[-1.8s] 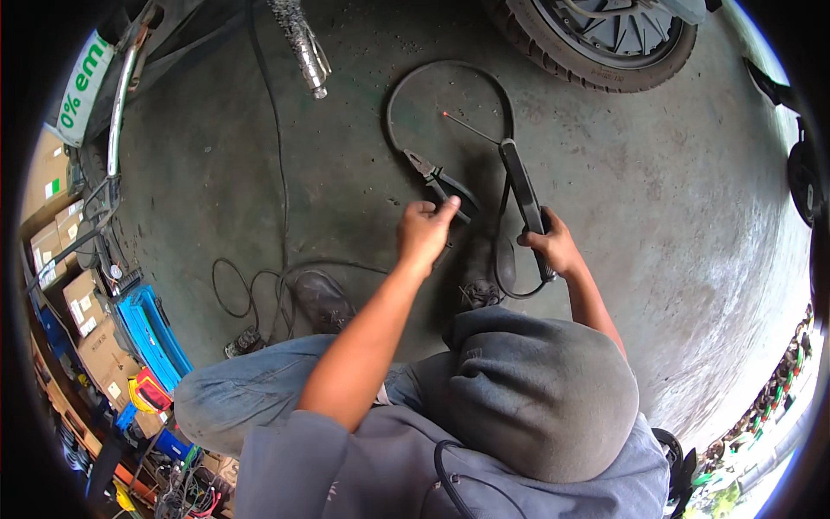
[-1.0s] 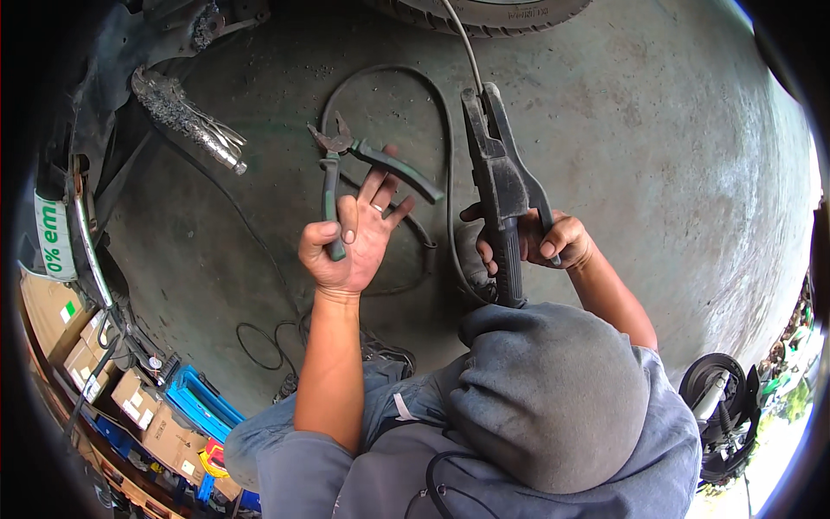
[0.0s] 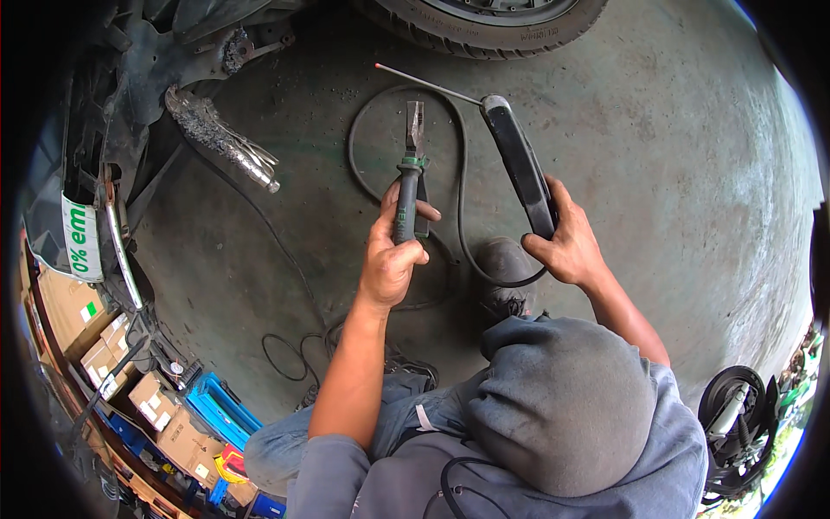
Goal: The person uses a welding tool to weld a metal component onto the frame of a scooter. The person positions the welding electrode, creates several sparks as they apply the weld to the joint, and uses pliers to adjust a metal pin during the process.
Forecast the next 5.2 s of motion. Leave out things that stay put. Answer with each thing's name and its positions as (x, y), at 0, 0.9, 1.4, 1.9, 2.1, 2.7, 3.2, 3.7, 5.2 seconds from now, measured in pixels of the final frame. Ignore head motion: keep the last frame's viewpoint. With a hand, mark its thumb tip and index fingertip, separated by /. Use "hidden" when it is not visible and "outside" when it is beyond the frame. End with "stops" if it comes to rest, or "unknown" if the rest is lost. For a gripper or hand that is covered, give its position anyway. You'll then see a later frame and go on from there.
pliers with green-black handles: (411, 166) (415, 167) (424, 173) (440, 176) (449, 181) (453, 177) (431, 184) (326, 264) (309, 249)
black welding electrode holder: (521, 171) (515, 177) (519, 198) (518, 204) (521, 205) (517, 204) (535, 176) (480, 147) (362, 129)
thin welding electrode rod: (429, 84) (410, 114) (405, 105) (415, 114) (429, 121) (431, 118) (454, 86) (379, 92) (250, 113)
left hand: (417, 252)/(425, 195) (424, 241)/(427, 230) (429, 247)/(429, 204) (434, 247)/(432, 202) (433, 248)/(435, 201) (441, 242)/(441, 200) (440, 268)/(444, 244) (359, 279)/(349, 275) (127, 300)/(133, 310)
right hand: (533, 239)/(543, 182) (527, 235)/(538, 196) (547, 283)/(489, 237) (528, 285)/(496, 249) (526, 278)/(498, 246) (525, 285)/(492, 245) (541, 240)/(513, 191) (482, 220)/(480, 165) (385, 204)/(390, 107)

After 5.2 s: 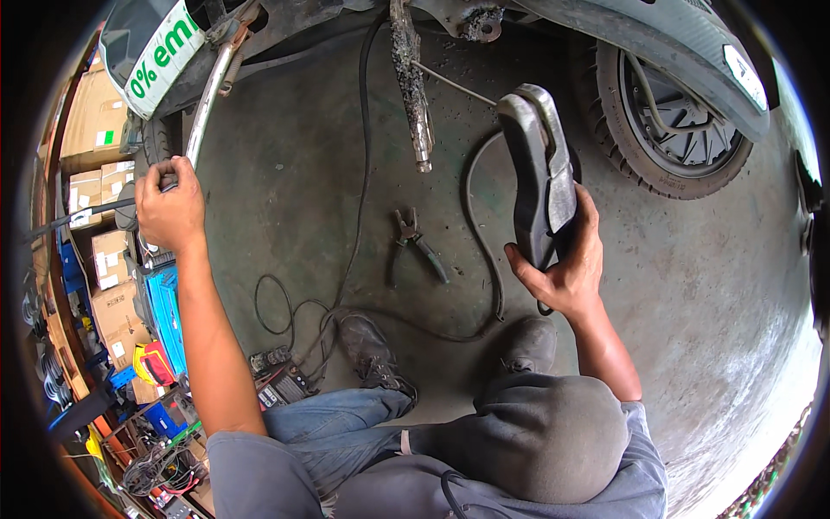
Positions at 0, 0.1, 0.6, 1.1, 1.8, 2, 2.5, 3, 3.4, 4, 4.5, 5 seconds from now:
black welding electrode holder: (541, 179) (540, 188) (548, 202) (532, 201) (539, 187) (539, 196) (539, 213) (565, 182) (565, 176) (567, 173) (585, 177) (587, 171)
thin welding electrode rod: (454, 84) (458, 90) (471, 103) (450, 106) (461, 92) (465, 102) (468, 115) (516, 66) (516, 63) (520, 60) (506, 61) (517, 57)
right hand: (516, 249)/(575, 181) (519, 252)/(576, 188) (519, 268)/(574, 207) (512, 266)/(565, 205) (508, 268)/(558, 197) (507, 273)/(558, 203) (514, 285)/(557, 220) (527, 252)/(580, 195) (529, 244)/(581, 192) (532, 239)/(583, 190) (560, 248)/(620, 176) (565, 240)/(625, 173)

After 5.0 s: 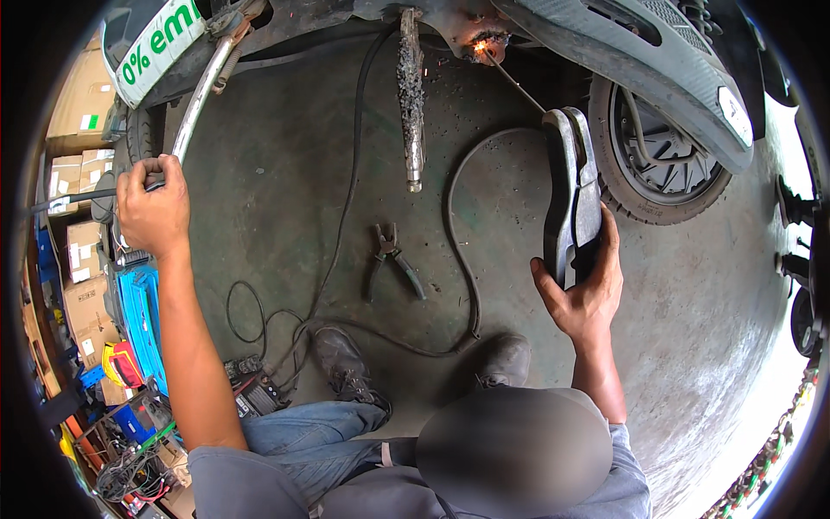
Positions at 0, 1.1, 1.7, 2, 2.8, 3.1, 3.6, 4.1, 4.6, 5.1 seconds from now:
black welding electrode holder: (572, 199) (571, 196) (594, 219) (573, 200) (573, 196) (571, 196) (568, 196) (573, 191) (567, 190) (574, 189)
thin welding electrode rod: (515, 83) (518, 83) (550, 93) (522, 85) (524, 87) (519, 84) (517, 84) (527, 81) (516, 78) (530, 78)
right hand: (546, 264)/(608, 203) (544, 265)/(592, 207) (550, 286)/(606, 224) (542, 264)/(598, 206) (539, 260)/(596, 202) (538, 260)/(595, 201) (538, 261)/(593, 202) (542, 255)/(600, 197) (539, 251)/(601, 199) (542, 249)/(607, 197)

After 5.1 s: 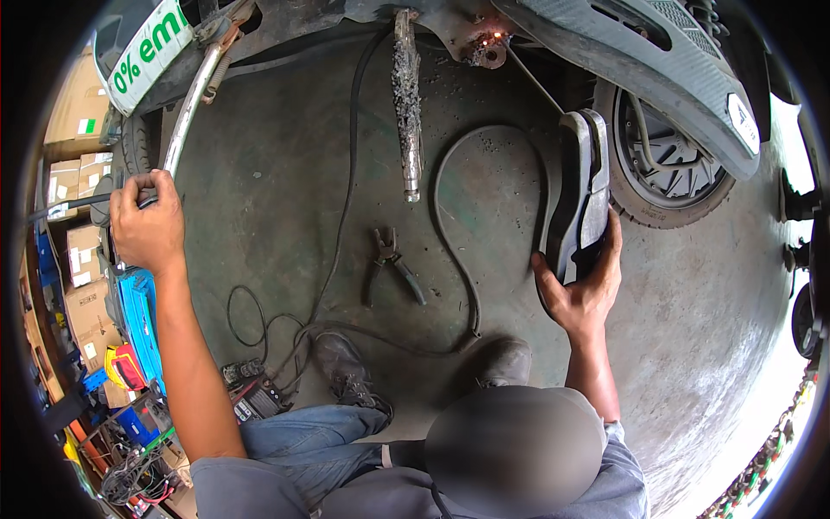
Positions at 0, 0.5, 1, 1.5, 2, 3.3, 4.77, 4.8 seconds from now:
black welding electrode holder: (578, 197) (570, 200) (567, 203) (567, 201) (569, 200) (580, 198) (565, 204) (563, 204)
thin welding electrode rod: (534, 80) (527, 82) (523, 84) (522, 82) (521, 81) (541, 81) (524, 92) (517, 88)
right hand: (545, 258)/(612, 206) (541, 256)/(606, 212) (537, 259)/(601, 211) (534, 260)/(597, 211) (535, 259)/(600, 207) (547, 257)/(605, 206) (532, 265)/(592, 209) (531, 265)/(591, 210)

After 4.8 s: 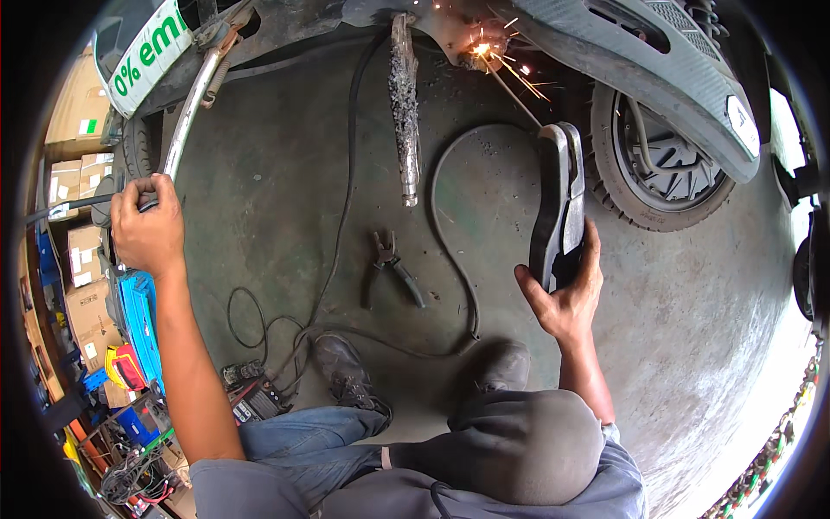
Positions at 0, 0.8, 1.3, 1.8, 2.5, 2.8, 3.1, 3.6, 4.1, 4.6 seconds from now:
black welding electrode holder: (559, 208) (561, 218) (571, 219) (568, 199) (565, 201) stops
thin welding electrode rod: (512, 92) (515, 93) (531, 94) (521, 85) (522, 92) (518, 87) (525, 90) (519, 89) stops
right hand: (527, 269)/(586, 213) (539, 282)/(557, 229) (567, 280)/(558, 228) (530, 260)/(594, 204) (526, 265)/(588, 208) (527, 263)/(590, 208) (534, 268)/(576, 213) (526, 269)/(588, 213) stops

